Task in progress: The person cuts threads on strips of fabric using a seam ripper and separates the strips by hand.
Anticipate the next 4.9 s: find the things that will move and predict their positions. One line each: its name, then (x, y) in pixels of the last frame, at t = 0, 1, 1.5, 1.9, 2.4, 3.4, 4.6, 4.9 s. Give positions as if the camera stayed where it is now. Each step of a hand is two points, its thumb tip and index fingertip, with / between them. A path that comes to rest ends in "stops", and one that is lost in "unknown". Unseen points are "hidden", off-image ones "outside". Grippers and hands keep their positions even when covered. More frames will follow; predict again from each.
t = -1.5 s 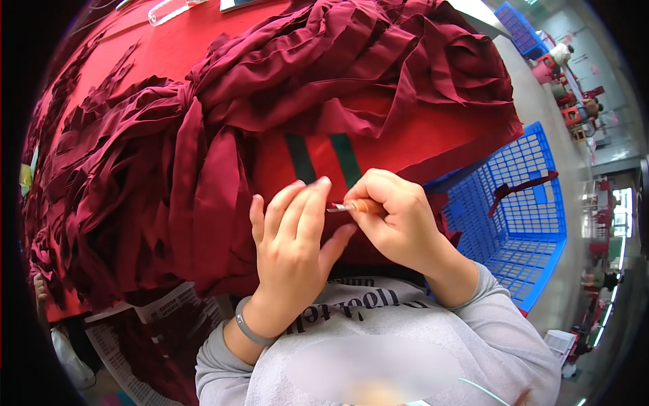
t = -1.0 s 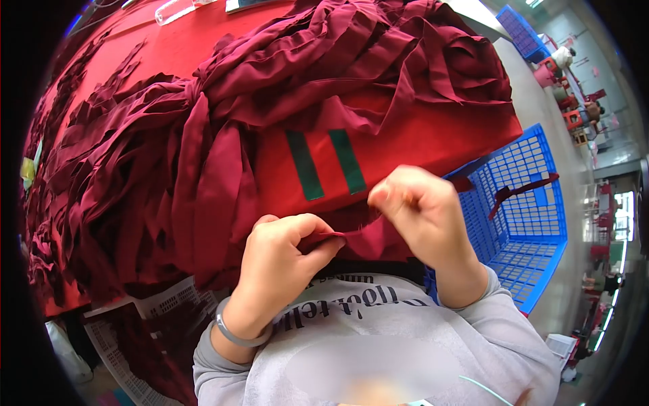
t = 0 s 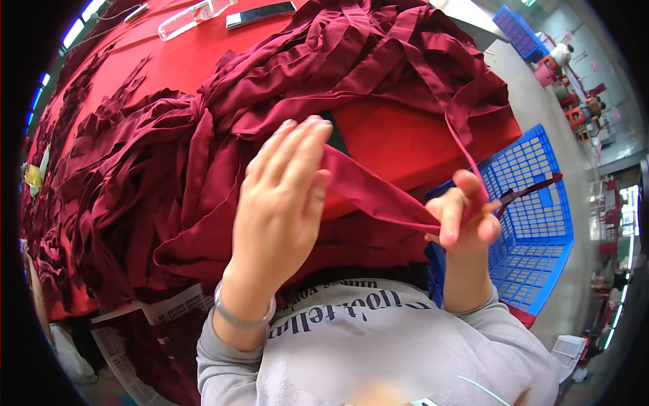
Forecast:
wooden-handled seam ripper: (491, 207) (525, 106) (509, 108) (537, 122) (509, 132) (353, 194) (350, 188) (354, 196)
maroon fabric strip: (375, 195) (374, 185) (379, 189) (391, 181) (386, 178) stops
left hand: (326, 171)/(327, 130) (226, 226)/(226, 217) (250, 209)/(239, 211) (274, 206)/(265, 207) (262, 211)/(258, 208) (330, 225)/(341, 193) stops
right hand: (490, 237)/(449, 159) (517, 97)/(518, 101) (503, 111)/(505, 117) (525, 116)/(527, 121) (517, 124)/(525, 128) (369, 220)/(358, 195) (366, 216)/(355, 194) (366, 226)/(359, 202)

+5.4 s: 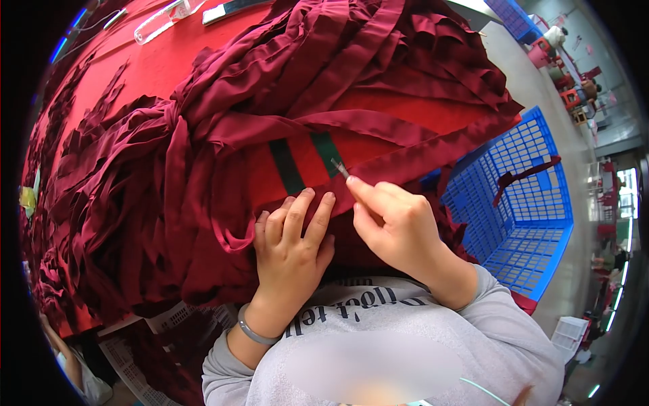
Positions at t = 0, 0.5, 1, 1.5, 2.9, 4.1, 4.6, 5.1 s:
wooden-handled seam ripper: (346, 175) (332, 203) (332, 202) (324, 196) (340, 199) (355, 210) (357, 198) (331, 189)
maroon fabric strip: (375, 173) (373, 177) (371, 178) (375, 177) (376, 178) (373, 175) (376, 172) (330, 203)
right hand: (358, 208)/(350, 181) (351, 235)/(338, 212) (350, 237)/(338, 210) (338, 229)/(330, 199) (355, 236)/(347, 205) (368, 226)/(351, 200) (366, 215)/(352, 188) (339, 189)/(337, 180)

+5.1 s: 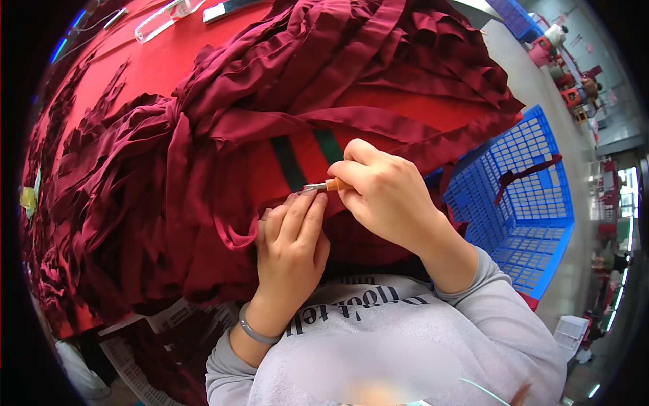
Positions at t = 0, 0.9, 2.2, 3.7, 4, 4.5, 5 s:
wooden-handled seam ripper: (334, 185) hidden (482, 74) (378, 178) (384, 202) (461, 106) (447, 150)
maroon fabric strip: (333, 200) (367, 248) hidden hidden hidden hidden hidden
maroon fabric strip: (345, 117) (345, 117) (329, 116) (343, 157) (332, 193) (342, 189) (357, 193)
left hand: (313, 232)/(321, 196) (320, 292)/(309, 284) (263, 151)/(258, 137) (321, 169)/(308, 141) (330, 222)/(324, 214) (304, 248)/(293, 246) (293, 280)/(304, 274)
right hand: (342, 185)/(340, 176) (394, 179)/(398, 181) (491, 46)/(476, 39) (367, 170)/(365, 149) (369, 207)/(333, 175) (438, 99)/(425, 89) (477, 85)/(443, 73)

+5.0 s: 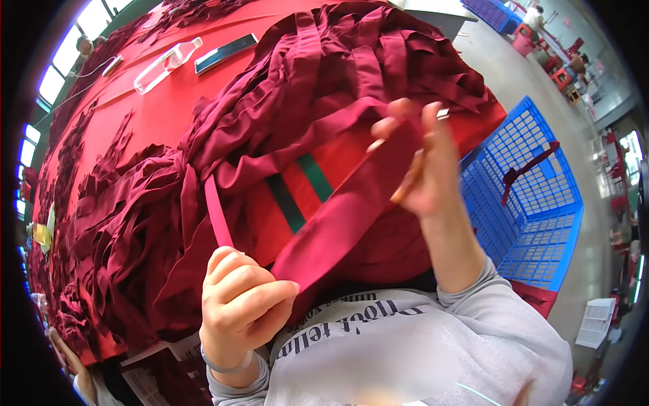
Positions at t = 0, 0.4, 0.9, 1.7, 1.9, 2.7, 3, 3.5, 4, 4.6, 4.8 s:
wooden-handled seam ripper: (414, 167) hidden hidden hidden hidden (487, 151) (352, 209) (334, 215) (346, 190) (322, 216) (319, 210)
maroon fabric strip: (340, 218) (378, 202) (395, 179) (374, 171) (383, 185) (363, 200) (377, 185) (361, 193) (341, 204) (362, 194) (361, 192)
left hand: (290, 294)/(294, 287) (260, 240)/(252, 237) (247, 203)/(245, 197) (269, 242)/(283, 227) (270, 253)/(280, 244) (321, 255)/(321, 225) (324, 250)/(323, 215) (318, 244)/(322, 214) (319, 244)/(322, 216) (318, 247)/(310, 218) (316, 246)/(310, 218)
right hand: (434, 102)/(398, 99) (565, 120)/(555, 98) (580, 140)/(577, 129) (543, 93)/(537, 91) (501, 94)/(503, 97) (485, 130)/(480, 113) (360, 223)/(350, 189) (352, 244)/(340, 215) (347, 203)/(343, 174) (341, 245)/(329, 217) (339, 237)/(327, 213)

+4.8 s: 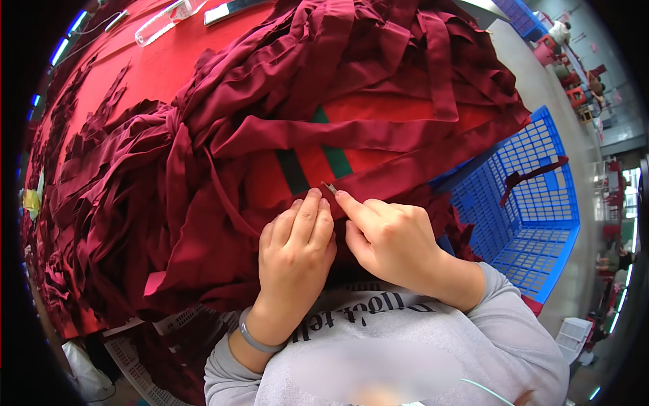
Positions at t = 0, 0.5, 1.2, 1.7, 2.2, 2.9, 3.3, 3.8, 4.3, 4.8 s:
wooden-handled seam ripper: (335, 192) (332, 198) (342, 200) (351, 206) (349, 198) (360, 203) (342, 191) (343, 198) (433, 127) (492, 82)
maroon fabric strip: (385, 178) (386, 178) (386, 179) (386, 178) (382, 180) (384, 179) (414, 167) (326, 213) (370, 249) hidden
maroon fabric strip: (350, 133) (350, 133) (350, 133) (350, 133) (350, 133) (350, 133) (350, 133) (350, 133) (350, 133) (376, 133)
left hand: (325, 233)/(323, 201) (327, 232)/(324, 200) (325, 234)/(332, 200) (324, 235)/(334, 200) (323, 234)/(336, 200) (321, 236)/(335, 200) (321, 235)/(322, 204) (319, 221)/(311, 192) (343, 287)/(324, 268) (234, 226)/(220, 198)
right hand: (354, 227)/(344, 197) (351, 229)/(340, 201) (363, 230)/(350, 201) (369, 229)/(355, 197) (363, 229)/(354, 198) (366, 217)/(356, 185) (347, 202)/(349, 191) (342, 209)/(338, 201) (399, 165)/(405, 163) (474, 81)/(475, 85)

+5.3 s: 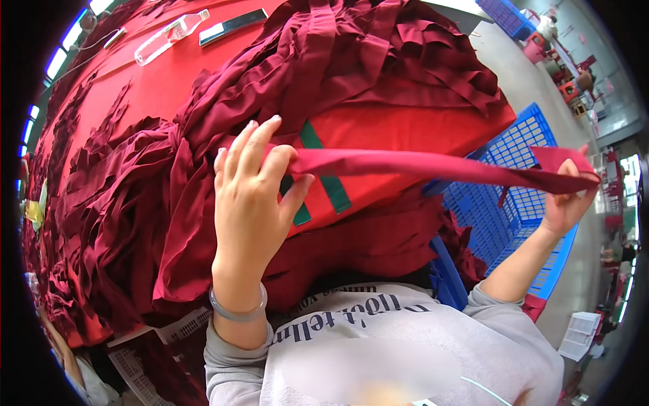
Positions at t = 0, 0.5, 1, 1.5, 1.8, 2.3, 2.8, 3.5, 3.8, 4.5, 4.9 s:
wooden-handled seam ripper: (538, 138) (575, 179) (562, 144) (544, 109) (519, 112) hidden hidden hidden hidden (327, 204) (356, 185)
maroon fabric strip: (406, 163) (413, 184) (374, 198) (397, 170) (398, 171) (400, 150) (421, 192) (370, 176) (384, 170) (380, 176) (384, 171)
left hand: (313, 177)/(288, 151) (279, 202)/(286, 189) (246, 225)/(253, 219) (276, 233)/(294, 212) (297, 223)/(315, 203) (255, 176)/(254, 148) (289, 201)/(293, 198) (233, 248)/(240, 237) (310, 238)/(307, 201) (318, 240)/(312, 206) (316, 235)/(315, 203)
right hand: (598, 182)/(590, 152) (563, 160)/(564, 151) (504, 127)/(510, 129) (528, 99)/(532, 101) (510, 110)/(509, 109) (548, 144)/(546, 137) (578, 183)/(578, 176) (519, 107)/(520, 108) (505, 102)/(505, 106) (348, 235)/(337, 205) (359, 201)/(356, 179)

